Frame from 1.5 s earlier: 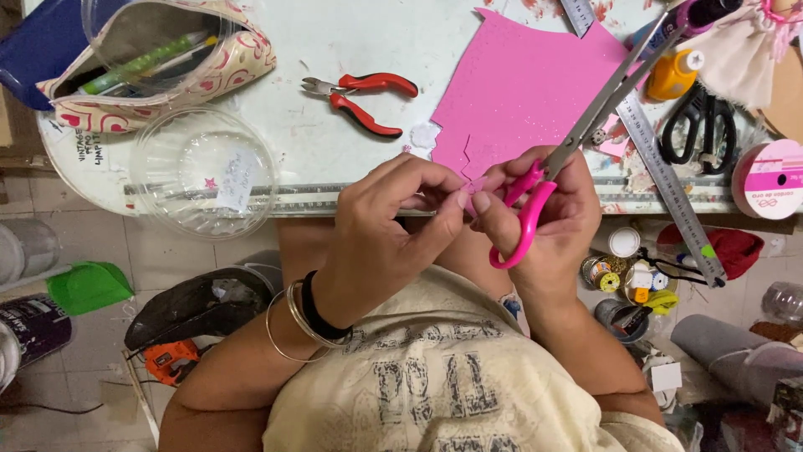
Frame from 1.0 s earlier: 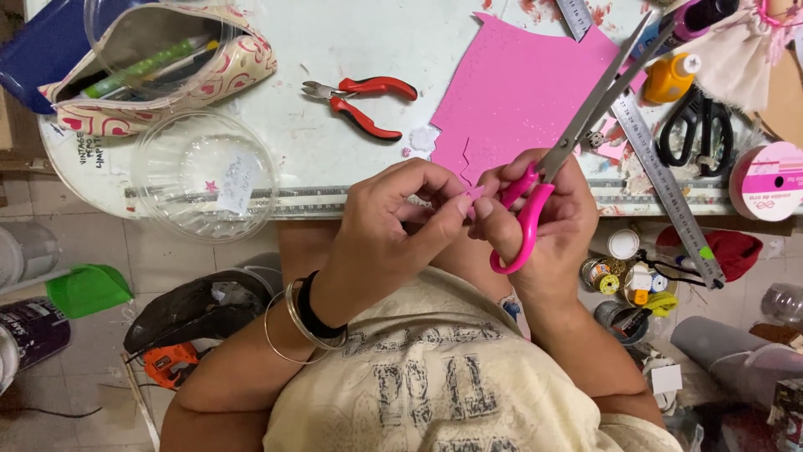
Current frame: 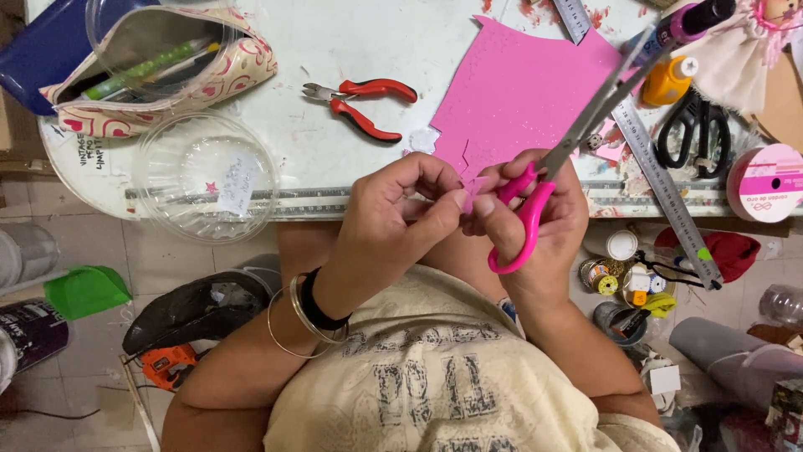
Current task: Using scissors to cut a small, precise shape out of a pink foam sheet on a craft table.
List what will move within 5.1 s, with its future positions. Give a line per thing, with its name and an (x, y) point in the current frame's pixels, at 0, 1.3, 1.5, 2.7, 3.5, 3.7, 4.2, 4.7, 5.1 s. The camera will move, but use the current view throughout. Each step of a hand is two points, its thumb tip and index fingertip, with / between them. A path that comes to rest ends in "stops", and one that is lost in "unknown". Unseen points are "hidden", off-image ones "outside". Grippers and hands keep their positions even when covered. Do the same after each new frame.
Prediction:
pink-handled scissors: (565, 148) (535, 154) (536, 154) (545, 158) (537, 159) (530, 161) (530, 157) (508, 114) (510, 142)
small pink foam cutout: (473, 191) (465, 191) (461, 193) (466, 206) (461, 215) (458, 218) (450, 216) (431, 202) (428, 197)
left hand: (462, 197)/(458, 198) (423, 178)/(425, 172) (442, 197)/(444, 189) (457, 220)/(455, 213) (450, 223)/(456, 221) (452, 225)/(460, 219) (439, 220)/(446, 223) (423, 206)/(427, 203) (421, 207)/(428, 194)
right hand: (480, 199)/(508, 175) (467, 193)/(493, 178) (463, 197)/(493, 179) (467, 206)/(496, 186) (464, 213)/(494, 188) (463, 217)/(493, 190) (458, 211)/(484, 187) (435, 162)/(469, 138) (438, 198)/(468, 168)

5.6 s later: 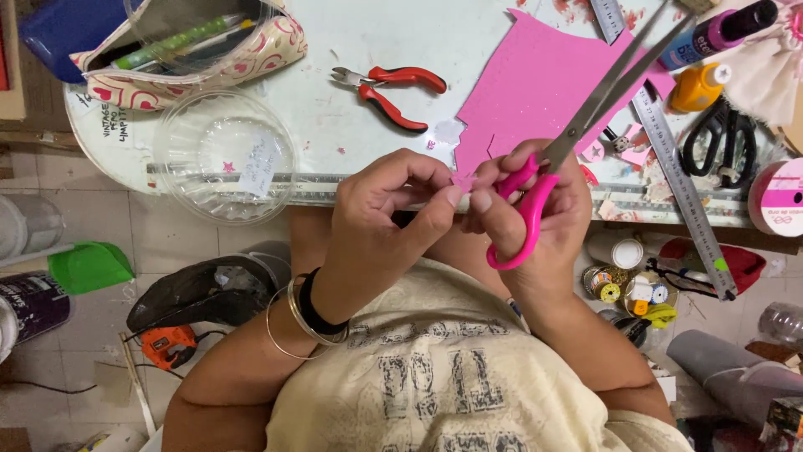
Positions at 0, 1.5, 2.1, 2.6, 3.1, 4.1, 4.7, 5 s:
pink-handled scissors: (566, 142) (503, 254) (506, 253) (505, 257) (578, 165) (598, 150) (573, 160) (592, 155)
small pink foam cutout: (463, 183) (462, 194) (468, 192) (471, 198) (478, 213) (486, 198) (476, 199) (493, 189)
left hand: (454, 191)/(448, 199) (458, 199)/(448, 211) (455, 200)/(453, 210) (457, 207)/(458, 212) (465, 229)/(463, 230) (482, 213)/(481, 205) (464, 210)/(467, 209) (483, 204)/(479, 200)
right hand: (477, 191)/(508, 168) (488, 308)/(485, 265) (489, 307)/(488, 267) (489, 309)/(487, 273) (500, 224)/(522, 198) (503, 191)/(537, 176) (482, 204)/(519, 182) (499, 194)/(532, 176)

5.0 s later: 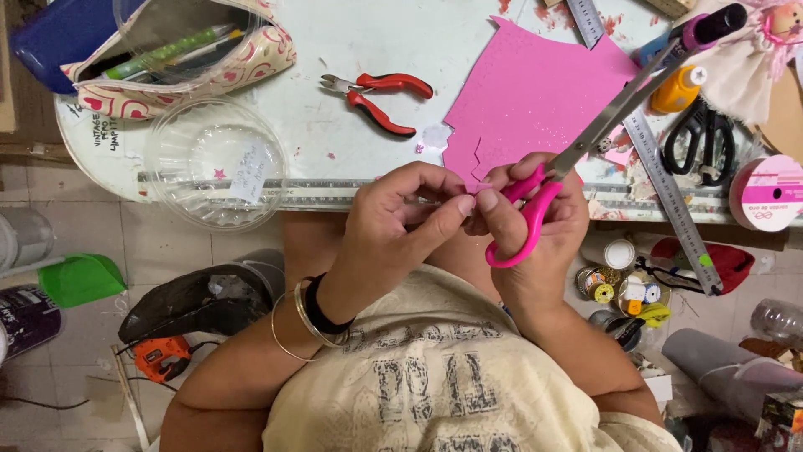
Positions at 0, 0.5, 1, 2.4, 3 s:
pink-handled scissors: (572, 154) (562, 149) (578, 152) (495, 218) (485, 231)
small pink foam cutout: (478, 190) (466, 199) (474, 183) (459, 183) (460, 203)
left hand: (468, 204)/(465, 201) (458, 209)/(458, 210) (467, 204)/(465, 197) (447, 194)/(448, 197) (457, 204)/(456, 207)
right hand: (484, 194)/(515, 176) (481, 197)/(507, 178) (490, 187)/(520, 173) (465, 276)/(467, 227) (482, 300)/(458, 233)

